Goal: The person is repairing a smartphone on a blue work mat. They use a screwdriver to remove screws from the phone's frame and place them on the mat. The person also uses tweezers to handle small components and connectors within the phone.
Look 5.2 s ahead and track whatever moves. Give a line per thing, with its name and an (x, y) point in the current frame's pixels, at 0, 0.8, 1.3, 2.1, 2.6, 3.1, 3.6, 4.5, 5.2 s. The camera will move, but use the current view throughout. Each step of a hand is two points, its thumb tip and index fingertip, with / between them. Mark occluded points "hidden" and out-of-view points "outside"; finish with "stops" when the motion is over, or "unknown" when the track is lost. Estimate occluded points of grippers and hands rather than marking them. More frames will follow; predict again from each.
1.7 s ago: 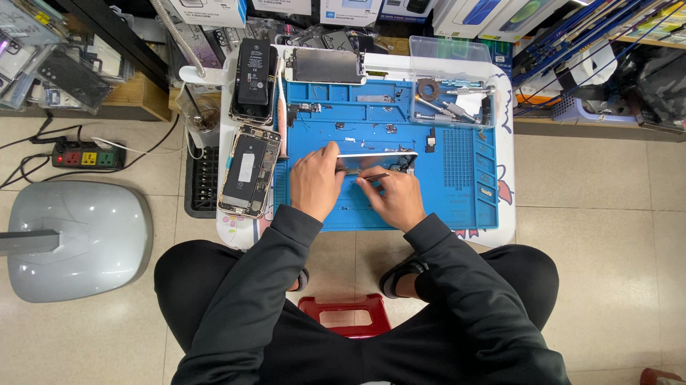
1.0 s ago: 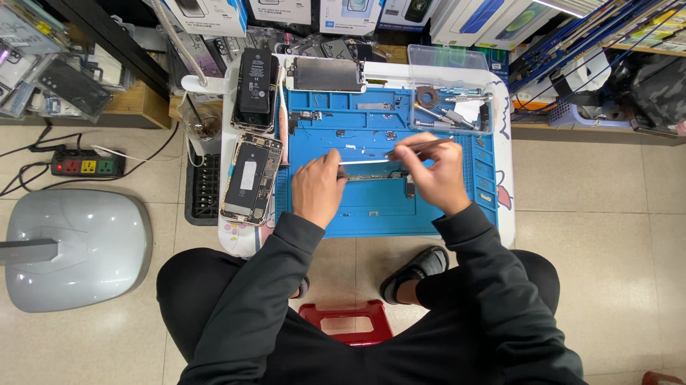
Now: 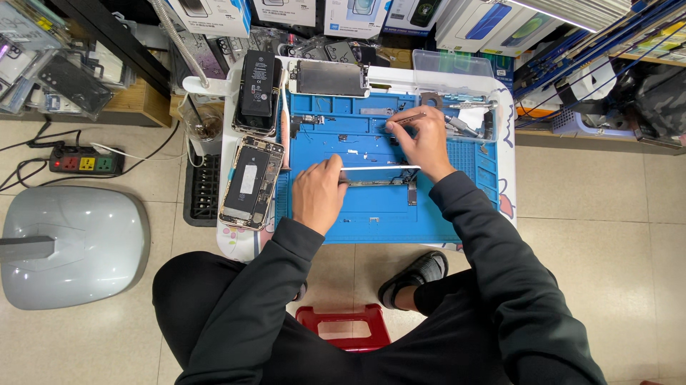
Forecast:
metal tweezers: (405, 121) (407, 119) (440, 145) (377, 191) (375, 191) (374, 192) (373, 192) stops
right hand: (389, 123)/(389, 125) (390, 122)/(390, 123) (413, 142)/(411, 140) (367, 190)/(366, 188) (364, 190)/(362, 188) (363, 191)/(362, 188) (361, 189)/(360, 188) stops

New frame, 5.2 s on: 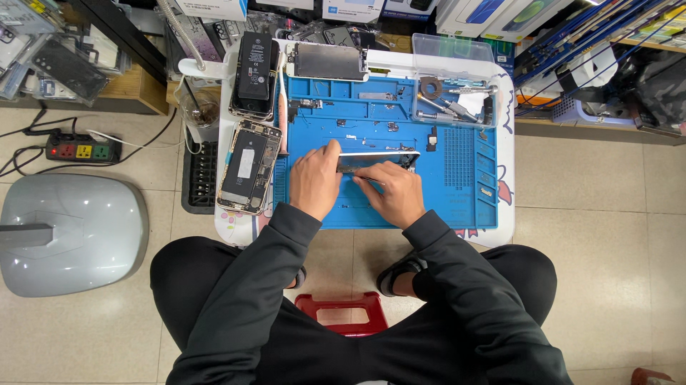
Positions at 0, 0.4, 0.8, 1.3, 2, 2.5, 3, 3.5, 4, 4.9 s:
metal tweezers: (369, 180) (368, 181) (369, 182) (367, 183) (374, 179) (374, 179) (374, 174) (375, 174) (371, 178) (448, 108)
right hand: (357, 175)/(356, 176) (358, 174)/(355, 175) (357, 175)/(355, 175) (358, 176)/(357, 176) (366, 180)/(366, 181) (365, 180)/(365, 180) (367, 177)/(365, 176) (367, 176)/(366, 175) (364, 179)/(363, 178) (426, 110)/(424, 112)

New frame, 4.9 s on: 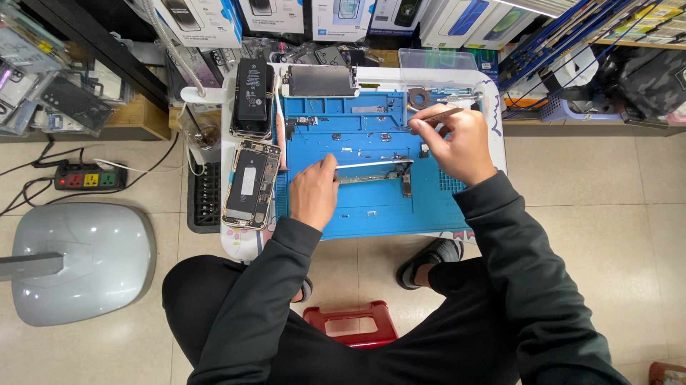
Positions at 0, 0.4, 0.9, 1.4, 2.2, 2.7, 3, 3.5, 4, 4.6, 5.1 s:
metal tweezers: (435, 117) (403, 104) (391, 110) (392, 109) (428, 161) (428, 167) (432, 164) (461, 146) (492, 149) (472, 157) (467, 157)
left hand: (335, 185)/(332, 176) (335, 182)/(332, 170) (338, 184)/(333, 172) (339, 183)/(334, 173) (341, 186)/(334, 170) (353, 184)/(351, 159) (355, 178)/(363, 150) (356, 177)/(364, 164) (354, 177)/(361, 159) (354, 175)/(358, 160) (351, 174)/(356, 163)
right hand: (415, 120)/(413, 121) (394, 113)/(394, 112) (390, 116)/(391, 116) (389, 116)/(389, 116) (413, 152)/(410, 151) (415, 161)/(409, 162) (417, 163)/(410, 163) (431, 147)/(429, 142) (472, 159)/(470, 148) (466, 164)/(458, 155) (466, 130)/(461, 122)

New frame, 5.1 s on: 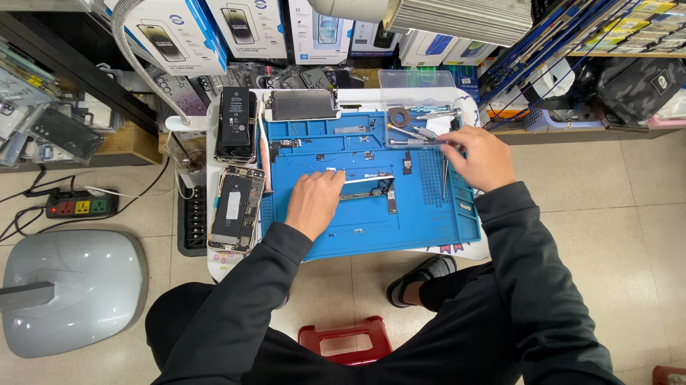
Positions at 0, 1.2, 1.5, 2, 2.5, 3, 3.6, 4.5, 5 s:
opened smartphone with white screen frame: (358, 188) (358, 188) (358, 188) (354, 187) (348, 188) (348, 189) stops
silver precision screwdriver: (426, 133) (425, 130) (430, 134) (370, 176) (355, 182) (355, 183) (353, 184) (341, 179) (339, 178)
right hand: (444, 148)/(439, 140) (426, 132)/(427, 126) (412, 135)/(414, 126) (362, 174)/(364, 175) (349, 181)/(354, 183) (350, 183)/(355, 184) (350, 185)/(352, 186) (348, 178)/(346, 178) (348, 181)/(342, 176)

